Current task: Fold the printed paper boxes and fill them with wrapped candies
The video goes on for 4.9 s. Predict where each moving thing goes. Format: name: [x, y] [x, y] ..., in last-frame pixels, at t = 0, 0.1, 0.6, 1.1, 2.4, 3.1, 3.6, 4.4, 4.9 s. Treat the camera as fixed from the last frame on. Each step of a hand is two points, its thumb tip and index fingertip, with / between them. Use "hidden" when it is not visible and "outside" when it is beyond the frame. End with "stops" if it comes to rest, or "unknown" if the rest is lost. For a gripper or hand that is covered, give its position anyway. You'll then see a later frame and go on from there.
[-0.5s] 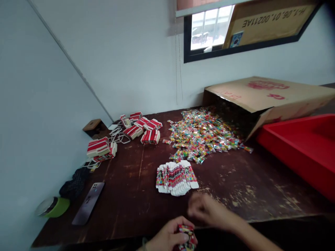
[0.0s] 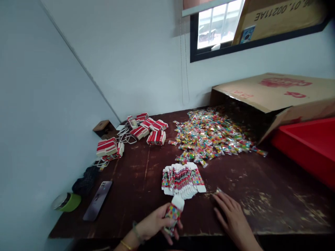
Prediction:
colorful printed paper box: [173, 215] [178, 208] [196, 214] [196, 218] [215, 236] hidden hidden hidden hidden
colorful printed paper box: [197, 177] [197, 177] [197, 177] [197, 177] [197, 177] [196, 189] [202, 238] [209, 237] [202, 247]
wrapped candy packet: [218, 191] [214, 210] [199, 202] hidden hidden hidden hidden hidden hidden
left hand: [176, 224]/[178, 215] [182, 212]/[184, 206] [204, 233]/[202, 212] [192, 203]/[202, 213] [218, 227]/[222, 222] [192, 200]/[199, 201] [217, 233]/[215, 217] [209, 227]/[203, 212] [200, 227]/[201, 226]
right hand: [218, 212]/[214, 198] [216, 236]/[209, 220] [200, 201]/[200, 203] [206, 209]/[202, 197] [225, 229]/[214, 217] [206, 205]/[200, 200] [206, 222]/[209, 215] [222, 225]/[221, 223] [206, 226]/[201, 233]

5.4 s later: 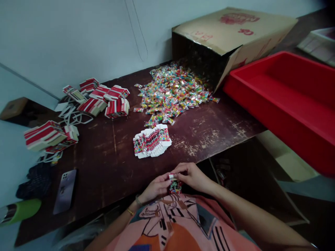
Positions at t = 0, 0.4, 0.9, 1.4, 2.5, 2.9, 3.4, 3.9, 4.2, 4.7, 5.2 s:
colorful printed paper box: [175, 185] [171, 185] [153, 167] [162, 160] [164, 157] [166, 160] [171, 173] [168, 182] [165, 185] [167, 188] [161, 188]
wrapped candy packet: hidden hidden [177, 130] [180, 168] [185, 133] stops
left hand: [173, 181]/[179, 174] [171, 182]/[170, 161] [157, 171]/[159, 162] [164, 158]/[166, 154] [162, 157]/[164, 153] [160, 160]/[164, 157] [174, 174]/[175, 164] [170, 174]/[176, 179] [164, 173]/[175, 185] [167, 178]/[176, 187] [161, 181]/[170, 179]
right hand: [174, 175]/[169, 175] [176, 170]/[167, 165] [179, 141]/[175, 134] [184, 169]/[178, 167] [170, 158]/[165, 153] [170, 160]/[166, 161] [170, 166]/[167, 162] [172, 164]/[172, 173] [173, 177]/[170, 175] [169, 179]/[165, 175] [164, 178]/[159, 179]

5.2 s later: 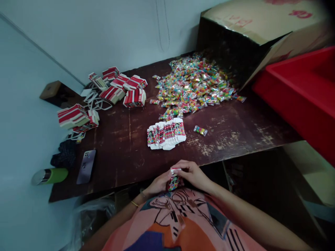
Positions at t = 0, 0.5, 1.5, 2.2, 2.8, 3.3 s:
colorful printed paper box: [174, 181] [176, 181] [155, 185] [177, 165] [176, 166] [178, 163]
wrapped candy packet: [200, 130] [200, 130] [193, 145] [184, 151] hidden hidden
left hand: [172, 174]/[181, 174] [173, 176]/[181, 177] [155, 182]/[155, 175] [179, 173]/[181, 159] [176, 160]/[182, 162] [177, 159]/[183, 159]
right hand: [176, 171]/[170, 172] [177, 172]/[171, 172] [196, 159]/[194, 147] [186, 149]/[185, 150] [186, 157]/[181, 150] [184, 160]/[179, 156]

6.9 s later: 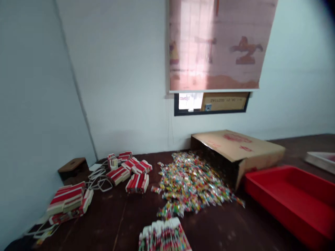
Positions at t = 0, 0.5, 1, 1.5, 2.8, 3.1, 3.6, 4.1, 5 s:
colorful printed paper box: [180, 238] outside outside outside outside outside outside hidden hidden
colorful printed paper box: hidden [185, 240] [185, 240] [185, 240] [185, 240] [185, 240] [185, 240] [182, 232] outside
wrapped candy packet: hidden hidden [217, 247] outside hidden hidden hidden hidden hidden

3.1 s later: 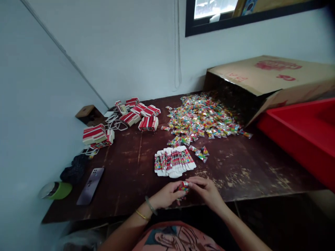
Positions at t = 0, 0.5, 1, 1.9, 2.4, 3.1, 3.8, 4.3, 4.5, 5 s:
colorful printed paper box: [183, 188] [237, 221] hidden hidden hidden hidden hidden hidden hidden hidden
colorful printed paper box: [187, 157] [187, 157] [185, 152] [181, 198] [184, 209] [179, 216] [179, 219] [165, 190] [178, 191] [185, 197]
wrapped candy packet: [202, 156] [202, 156] [202, 156] [202, 156] [202, 156] [202, 156] [202, 156] [199, 182] [196, 198] [191, 191]
left hand: [188, 191]/[191, 187] [196, 193]/[200, 188] [181, 179]/[186, 181] [190, 204]/[188, 202] [188, 209]/[181, 189] [178, 208]/[181, 190] [184, 219]/[185, 195] [167, 196]/[167, 190] [183, 194]/[182, 185] [189, 208]/[188, 193]
right hand: [189, 182]/[186, 180] [216, 194]/[216, 199] [188, 160]/[186, 160] [188, 201]/[189, 202] [192, 198]/[193, 204] [180, 202]/[178, 205] [186, 213]/[175, 213] [203, 207]/[199, 188] [202, 202]/[197, 197] [193, 189]/[190, 188]

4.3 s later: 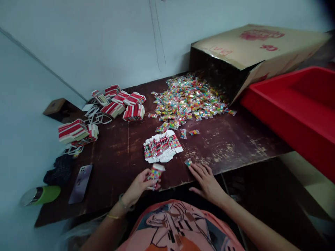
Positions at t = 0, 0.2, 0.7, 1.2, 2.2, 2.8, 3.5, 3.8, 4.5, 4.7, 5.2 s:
colorful printed paper box: [155, 178] [168, 176] [175, 180] [176, 181] [176, 182] hidden hidden hidden hidden hidden hidden
colorful printed paper box: [175, 142] [175, 142] [175, 142] [175, 142] [175, 142] [172, 141] [177, 187] [177, 188] [177, 199] stops
wrapped candy packet: [188, 164] [185, 179] [180, 174] hidden hidden hidden hidden hidden hidden hidden hidden
left hand: [158, 182]/[158, 177] [173, 177]/[172, 170] [179, 188]/[179, 175] [178, 176]/[182, 179] [179, 176]/[183, 170] [179, 178]/[182, 176] [184, 188]/[184, 181] [188, 195]/[183, 191] [174, 187]/[176, 188] [178, 194]/[182, 182] [176, 201]/[180, 181]
right hand: [193, 185]/[189, 169] [191, 181]/[186, 178] [182, 172]/[179, 171] [183, 177]/[181, 173] [180, 175]/[174, 167] [178, 156]/[173, 145] [178, 178]/[177, 176] [181, 188]/[183, 191] [182, 190]/[181, 187] [176, 193]/[177, 190] [176, 189]/[172, 191]

